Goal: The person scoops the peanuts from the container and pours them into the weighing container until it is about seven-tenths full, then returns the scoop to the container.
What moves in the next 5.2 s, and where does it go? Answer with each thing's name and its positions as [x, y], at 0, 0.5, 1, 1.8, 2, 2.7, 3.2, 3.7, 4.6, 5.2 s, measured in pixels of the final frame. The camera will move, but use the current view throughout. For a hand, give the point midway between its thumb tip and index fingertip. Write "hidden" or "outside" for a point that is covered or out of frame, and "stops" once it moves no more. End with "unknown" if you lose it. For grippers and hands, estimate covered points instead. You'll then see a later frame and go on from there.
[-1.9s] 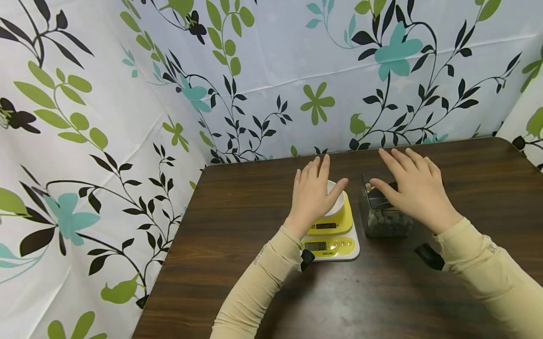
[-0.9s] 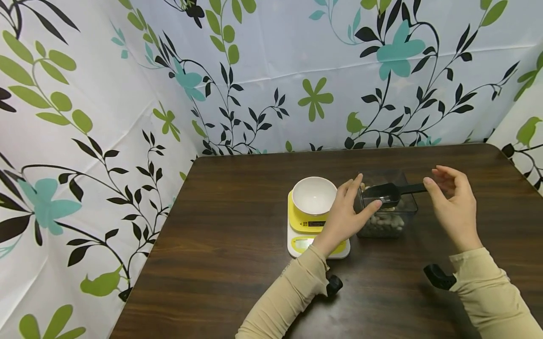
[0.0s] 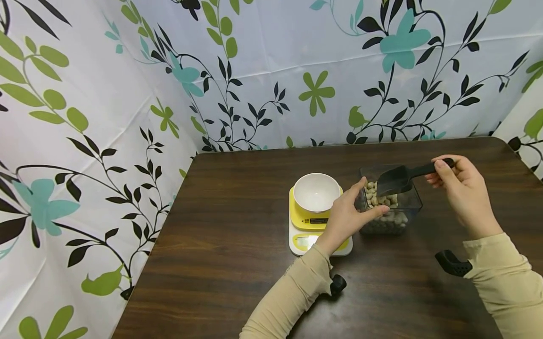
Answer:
black plastic scoop: [408, 175] [408, 180] [405, 178] [409, 179] [411, 177] [400, 180] [394, 180] [391, 181] [399, 186] [404, 189]
right hand: [426, 164] [410, 169] [418, 165] [418, 171] [416, 171] [403, 173] stops

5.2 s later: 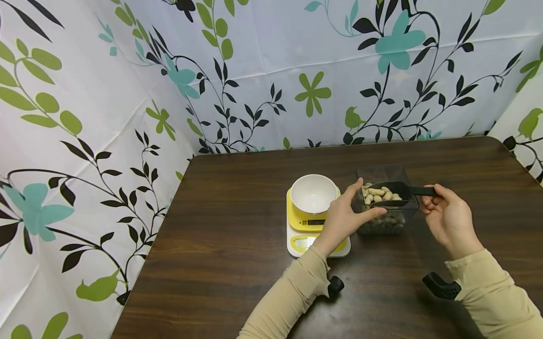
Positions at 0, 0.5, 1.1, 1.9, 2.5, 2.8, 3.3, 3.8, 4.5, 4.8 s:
black plastic scoop: [401, 191] [400, 192] [404, 191] [387, 171] [346, 167] [344, 171] [341, 175] stops
scoopful of peanuts: [379, 195] [379, 196] [383, 192] [366, 174] [329, 171] [328, 175] [326, 181] [313, 195] [313, 201] [313, 201]
right hand: [425, 186] [421, 186] [427, 186] [411, 164] [367, 159] [363, 161] [357, 163] stops

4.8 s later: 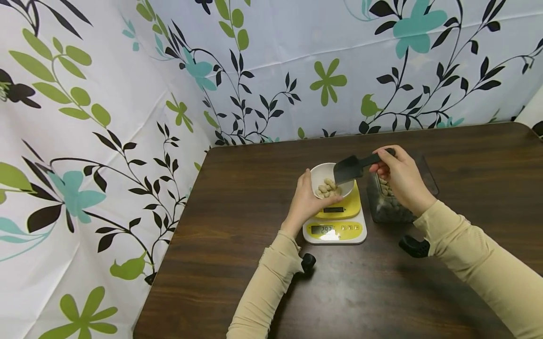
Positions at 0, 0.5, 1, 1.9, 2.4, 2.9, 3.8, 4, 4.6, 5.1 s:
black plastic scoop: [359, 166] [364, 160] [395, 145] [422, 162] [418, 168] [416, 172] [417, 167] [416, 170] [415, 173] [413, 174]
left hand: [319, 181] [321, 175] [349, 170] [381, 174] stops
right hand: [371, 152] [379, 144] [418, 128] [422, 149] [412, 155] [428, 155] [415, 154] [414, 158] [425, 155] [418, 162]

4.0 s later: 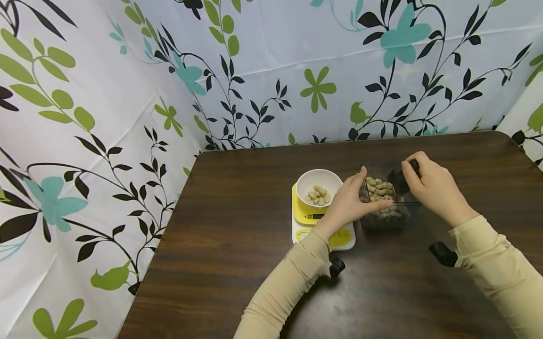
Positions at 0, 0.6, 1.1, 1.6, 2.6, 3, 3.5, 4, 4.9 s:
right hand: [400, 165] [411, 163] [404, 169] [408, 165] [400, 170] [406, 170] [422, 170] [430, 178] unknown

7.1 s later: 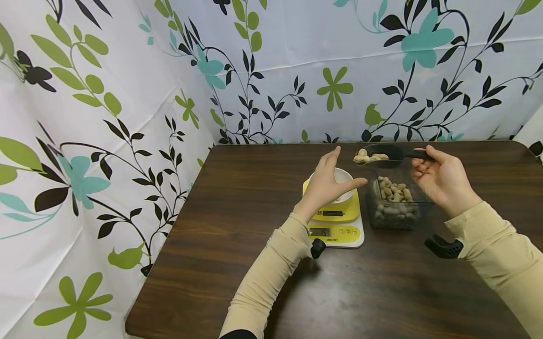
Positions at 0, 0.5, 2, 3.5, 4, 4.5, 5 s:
black plastic scoop: [394, 154] [370, 160] [362, 171] [428, 162] [419, 175] [412, 178] [411, 181]
scoopful of peanuts: [369, 157] [348, 164] [332, 190] stops
left hand: [347, 163] [321, 169] [322, 186] [377, 172] [386, 180] stops
right hand: [417, 148] [390, 151] [374, 158] [445, 144] [425, 160] [411, 169] [414, 169]

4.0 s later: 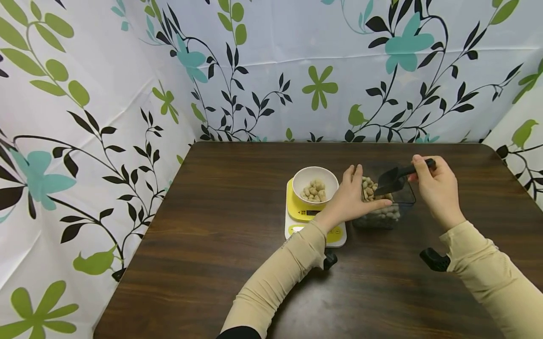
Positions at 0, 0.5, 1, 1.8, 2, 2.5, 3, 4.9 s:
black plastic scoop: [400, 176] [394, 178] [393, 182] [392, 182] [391, 182] [392, 184] [394, 183] hidden
right hand: [407, 161] [394, 170] [396, 170] [403, 165] [401, 168] [403, 174] [405, 174] unknown

